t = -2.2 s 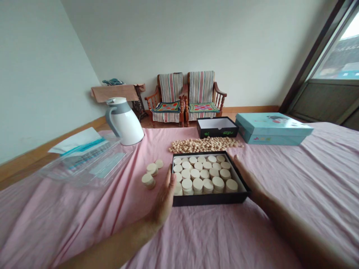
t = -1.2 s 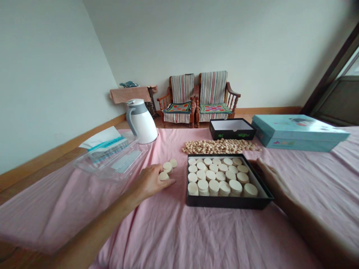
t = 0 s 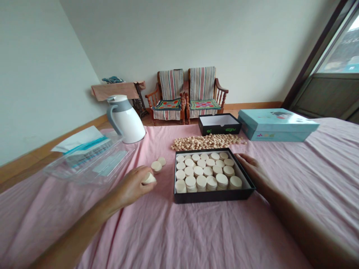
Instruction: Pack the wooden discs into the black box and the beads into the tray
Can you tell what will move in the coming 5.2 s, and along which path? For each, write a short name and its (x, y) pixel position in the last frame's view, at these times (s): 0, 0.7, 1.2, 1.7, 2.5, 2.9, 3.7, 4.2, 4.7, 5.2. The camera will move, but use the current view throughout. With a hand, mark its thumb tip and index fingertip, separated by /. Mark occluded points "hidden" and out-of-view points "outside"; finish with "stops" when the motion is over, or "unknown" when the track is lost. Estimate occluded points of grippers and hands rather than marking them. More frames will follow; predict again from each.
stack of wooden discs: (149, 179) (188, 156) (195, 155) (201, 156) (200, 166) (204, 168) (204, 168) (204, 168) hidden hidden
round wooden disc: hidden hidden hidden hidden hidden hidden hidden hidden (195, 166) (195, 154)
left hand: (154, 182)/(152, 183) (192, 160)/(190, 159) (200, 161)/(198, 158) (209, 162)/(205, 159) (204, 174)/(201, 167) (192, 165)/(192, 158) (170, 176)/(173, 179) stops
right hand: (234, 156)/(229, 156) (232, 157)/(229, 156) (232, 158)/(229, 157) (232, 158)/(230, 158) (242, 152)/(240, 150) (229, 159)/(226, 156) (216, 155)/(214, 152) (202, 155)/(204, 155) (196, 169)/(193, 164) (195, 157)/(193, 154)

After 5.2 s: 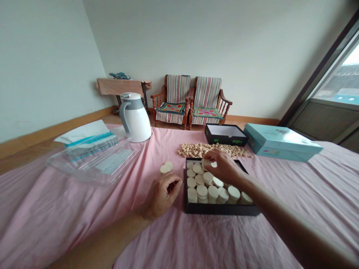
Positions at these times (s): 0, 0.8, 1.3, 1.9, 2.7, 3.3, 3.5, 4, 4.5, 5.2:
round wooden disc: (206, 162) (199, 166) hidden hidden hidden hidden hidden hidden hidden hidden
right hand: (207, 165)/(204, 162) (201, 170)/(197, 165) (208, 164)/(204, 164) (211, 165)/(208, 167) (206, 164)/(200, 169) (202, 164)/(194, 168) (210, 164)/(201, 167) (212, 168)/(200, 170) (214, 171)/(202, 174) (218, 186)/(212, 178)

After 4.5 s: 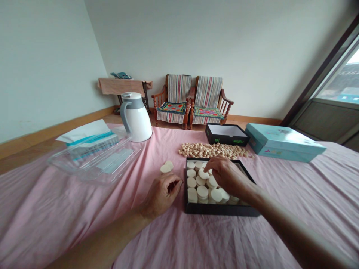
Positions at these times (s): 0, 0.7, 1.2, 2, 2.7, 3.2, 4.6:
short stack of wooden discs: (165, 169) (165, 169) (165, 169) (165, 170) (163, 170) (164, 172) (206, 176)
round wooden disc: hidden (213, 181) (195, 171) (192, 172) (192, 172) (192, 172) hidden
left hand: (180, 182)/(182, 187) (181, 181)/(182, 187) (180, 181)/(182, 186) (174, 177)/(167, 167) (169, 174)/(166, 170) (170, 173)/(167, 173) (213, 186)/(209, 175)
right hand: (215, 171)/(203, 174) (219, 186)/(212, 178) (199, 174)/(193, 171) (224, 164)/(219, 165) (229, 166)/(224, 166) (229, 167)/(224, 168) (235, 176)/(226, 172)

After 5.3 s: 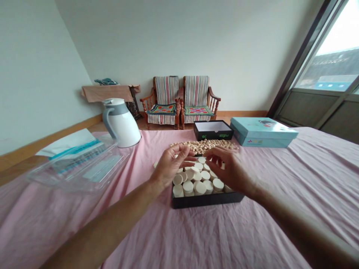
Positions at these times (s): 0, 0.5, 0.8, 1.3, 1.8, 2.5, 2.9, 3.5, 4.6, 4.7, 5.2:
left hand: (191, 148)/(193, 151) (176, 146)/(194, 152) (147, 159)/(159, 158) (148, 165)/(157, 164) (150, 166)/(157, 165) (152, 166)/(159, 166) (152, 167)/(159, 167) (154, 167)/(159, 168) stops
right hand: (209, 163)/(204, 161) (194, 171)/(187, 162) (220, 163)/(216, 161) (213, 166)/(208, 163) (215, 161)/(214, 161) (222, 165)/(209, 166) (208, 166)/(200, 163) (201, 165)/(196, 164) (200, 169)/(193, 165) (196, 175)/(189, 169) (199, 164)/(195, 160)

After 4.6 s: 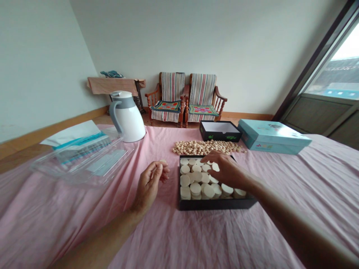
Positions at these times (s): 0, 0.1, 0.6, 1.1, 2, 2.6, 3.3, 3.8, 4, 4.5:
round wooden disc: hidden hidden hidden hidden hidden hidden hidden (236, 159) (233, 160) (228, 164)
right hand: (209, 171)/(201, 166) (205, 177)/(197, 169) (208, 165)/(204, 160) (203, 178)/(197, 170) (225, 178)/(212, 173) (218, 180)/(211, 171) (192, 187)/(184, 183) (236, 162)/(233, 158) (234, 163)/(231, 159) (232, 165)/(226, 163)

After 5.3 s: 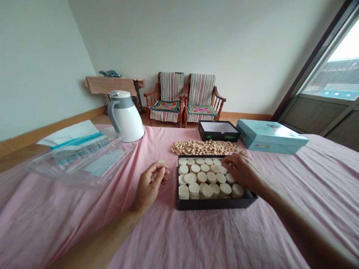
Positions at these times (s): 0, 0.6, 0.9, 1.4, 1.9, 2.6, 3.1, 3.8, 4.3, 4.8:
round wooden disc: (161, 162) (161, 162) (161, 162) (161, 162) (161, 162) hidden hidden (230, 167) (230, 169) hidden
round wooden disc: hidden (190, 179) (190, 179) (222, 160) hidden hidden hidden hidden hidden hidden
left hand: (166, 169)/(167, 169) (167, 169)/(168, 170) (166, 169)/(168, 170) (165, 169)/(167, 170) (149, 160)/(151, 160) (145, 165)/(147, 165) (147, 166)/(149, 166) (149, 166)/(149, 165) stops
right hand: (226, 164)/(222, 167) (196, 186)/(189, 179) (193, 184)/(189, 179) (223, 162)/(222, 159) (210, 165)/(208, 166) (158, 169)/(155, 167) unknown

